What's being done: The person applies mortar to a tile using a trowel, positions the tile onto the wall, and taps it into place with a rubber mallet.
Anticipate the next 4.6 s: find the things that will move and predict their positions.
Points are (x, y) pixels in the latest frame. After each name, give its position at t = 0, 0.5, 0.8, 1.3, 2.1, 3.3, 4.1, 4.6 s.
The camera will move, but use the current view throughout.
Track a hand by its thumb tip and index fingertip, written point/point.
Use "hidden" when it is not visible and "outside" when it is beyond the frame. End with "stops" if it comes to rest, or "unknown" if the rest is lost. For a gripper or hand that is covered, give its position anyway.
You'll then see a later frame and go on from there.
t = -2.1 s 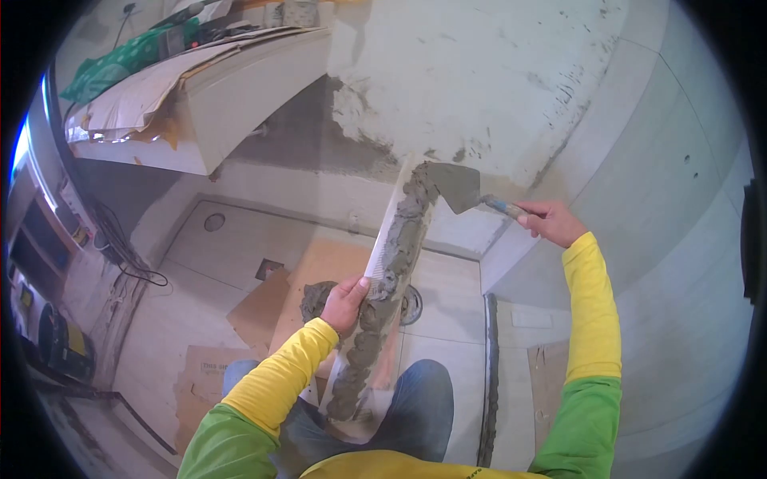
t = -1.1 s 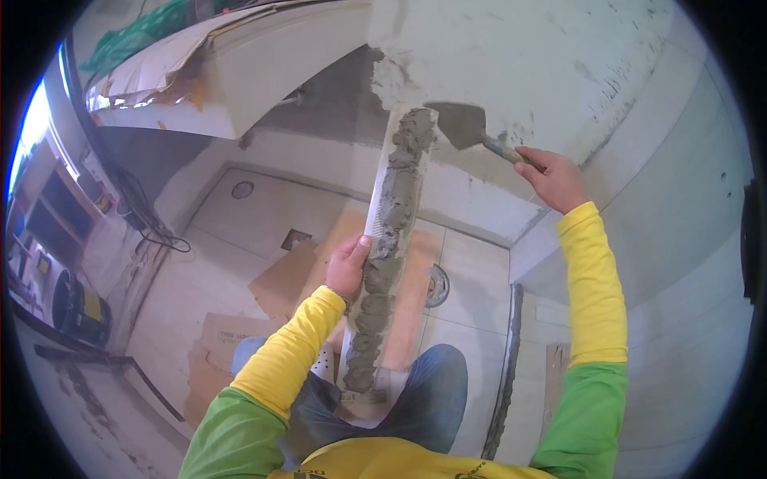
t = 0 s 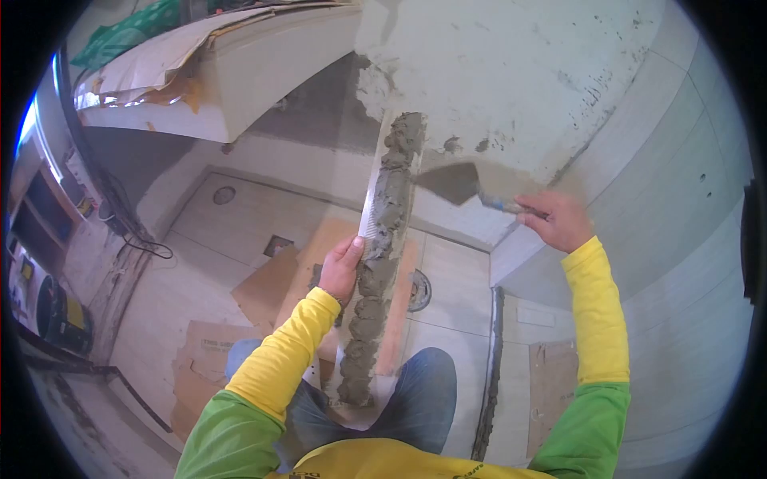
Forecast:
long narrow white tile: (382, 245) (380, 248) (374, 257) (345, 271) (410, 312) (532, 432) (603, 407) (599, 408)
metal trowel: (466, 188) (464, 164) (449, 258) (445, 305) (438, 372) hidden hidden hidden
left hand: (359, 235)/(375, 234) (358, 235)/(371, 232) (353, 234)/(360, 235) (323, 225)/(321, 226) (354, 245)/(364, 241) (494, 332)/(524, 341) (579, 286)/(591, 284) (584, 293)/(589, 289)
right hand: (526, 211)/(525, 194) (516, 196)/(517, 180) (501, 273)/(498, 258) (367, 332)/(371, 334) (452, 383)/(481, 350) outside unknown

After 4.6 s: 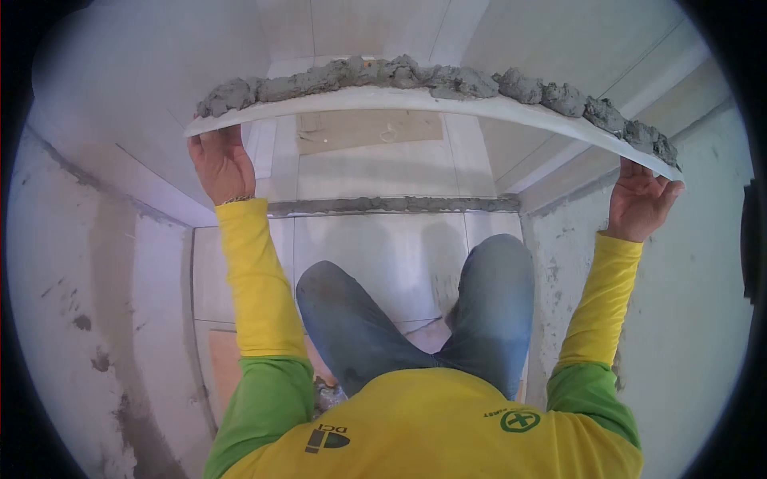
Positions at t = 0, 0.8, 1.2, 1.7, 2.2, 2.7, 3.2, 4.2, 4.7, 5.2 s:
long narrow white tile: (437, 93) (384, 199) (380, 208) (380, 211) (378, 211) (386, 214) (400, 213) (396, 201) (374, 200) (383, 201)
left hand: (202, 125)/(201, 110) (290, 187)/(280, 192) (302, 193)/(291, 200) (302, 196)/(288, 202) (302, 197)/(291, 206) (301, 198)/(288, 209) (338, 203)/(334, 181) (365, 195)/(352, 184) (360, 193)/(349, 185) (356, 197)/(348, 188)
right hand: (683, 189)/(664, 150) (478, 177)/(487, 184) (465, 189)/(473, 199) (461, 191)/(470, 202) (461, 193)/(471, 204) (465, 198)/(476, 204) (471, 201)/(472, 198) (464, 201)/(475, 204) (459, 203)/(469, 202) (459, 206)/(469, 201)

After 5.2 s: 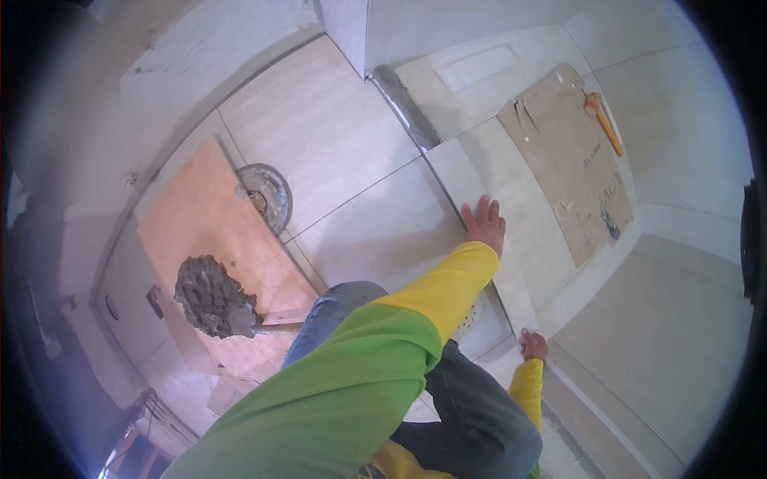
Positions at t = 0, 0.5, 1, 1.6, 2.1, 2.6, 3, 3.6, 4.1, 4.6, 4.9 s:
long narrow white tile: (491, 239) (491, 251) (492, 248) (484, 253) (484, 253) (484, 253) (484, 253) (484, 253) (484, 253) (484, 253) (461, 236)
left hand: (489, 221)/(494, 205) (494, 232)/(500, 216) (499, 249)/(504, 214) (440, 321)/(445, 280) (349, 298)/(348, 271) (279, 406)/(304, 385) (369, 471)/(360, 436) (517, 282)/(523, 257) (501, 280)/(523, 260) (511, 217)/(515, 191) (460, 156)/(443, 117)
right hand: (520, 329)/(527, 332) (522, 327)/(528, 332) (530, 339)/(533, 337) (490, 428)/(481, 413) (566, 356)/(557, 349) (556, 302)/(550, 304) (547, 295)/(543, 296) (547, 304)/(551, 299) (547, 312)/(553, 305) (543, 317)/(552, 307) (545, 319)/(554, 309)

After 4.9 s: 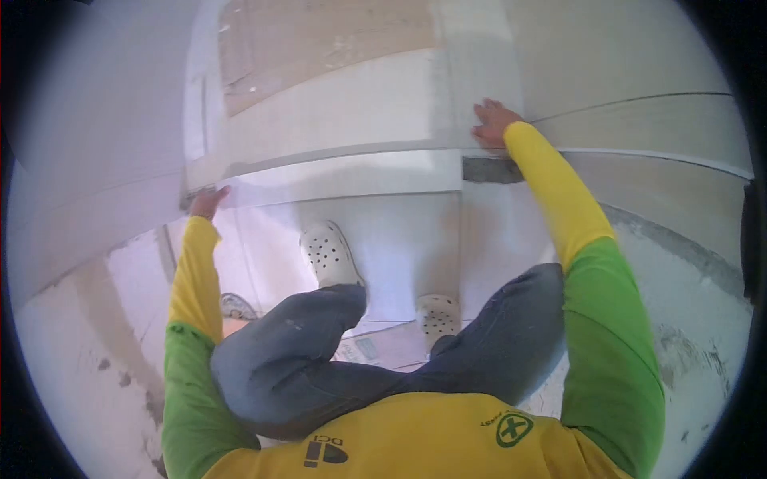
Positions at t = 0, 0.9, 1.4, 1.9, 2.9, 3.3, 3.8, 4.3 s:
long narrow white tile: (342, 176) (351, 178) (351, 177) (352, 176) (362, 172) (368, 173) (339, 177) (339, 177)
left hand: (230, 183)/(210, 180) (238, 193)/(224, 186) (240, 191)/(228, 188) (241, 190)/(230, 188) (277, 188)/(253, 162) unknown
right hand: (475, 127)/(478, 104) (454, 154)/(453, 146) (457, 155)/(455, 147) (459, 155)/(457, 148) (466, 153)/(462, 146) (466, 154)/(463, 146) (471, 115)/(470, 100) (457, 119)/(463, 79)

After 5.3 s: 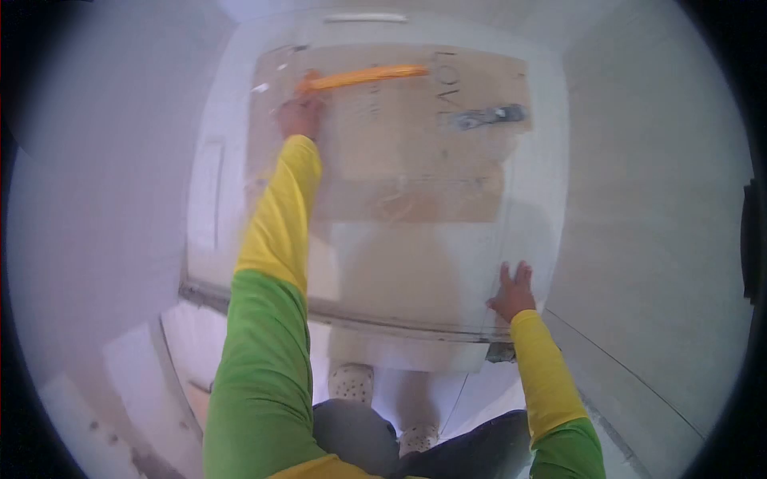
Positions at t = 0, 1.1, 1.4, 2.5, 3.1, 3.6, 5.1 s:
orange rubber mallet: (357, 78) (317, 385) (320, 393) (236, 386) (247, 379) (249, 383) (250, 377)
left hand: (318, 95)/(310, 99) (276, 352)/(256, 324) (319, 353)/(298, 319) (330, 352)/(292, 324) (320, 352)/(293, 326) stops
right hand: (490, 302)/(506, 261) (361, 406)/(366, 395) (356, 411)/(360, 392) (284, 373)/(301, 372) (294, 371)/(316, 367) (294, 377)/(316, 368) (296, 369)/(317, 362)

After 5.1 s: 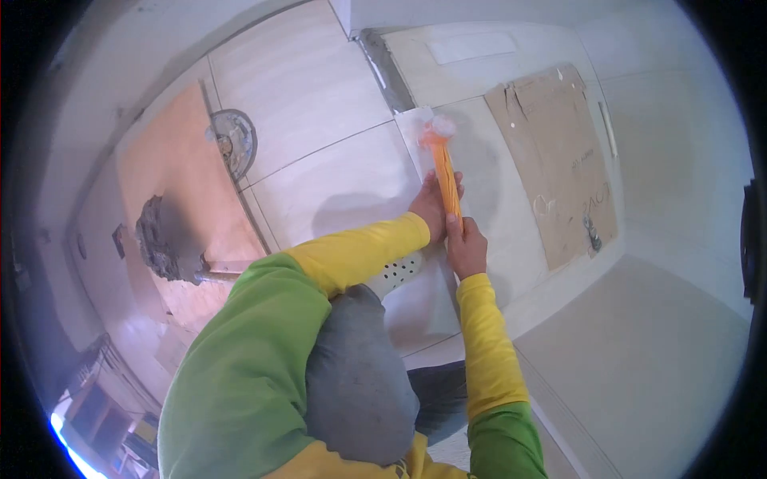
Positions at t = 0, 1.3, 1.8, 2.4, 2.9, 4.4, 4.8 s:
orange rubber mallet: (446, 175) (486, 227) (455, 259) (462, 281) (455, 291) (495, 313) (536, 343)
left hand: (452, 221)/(458, 183) (450, 207)/(458, 171) (436, 193)/(448, 161) (453, 222)/(473, 194) unknown
right hand: (453, 213)/(455, 226) (466, 268)/(462, 272) (445, 295)/(444, 301) (450, 313)/(443, 319) (442, 325)/(437, 330) (477, 346)/(466, 348) (533, 353)/(534, 350)

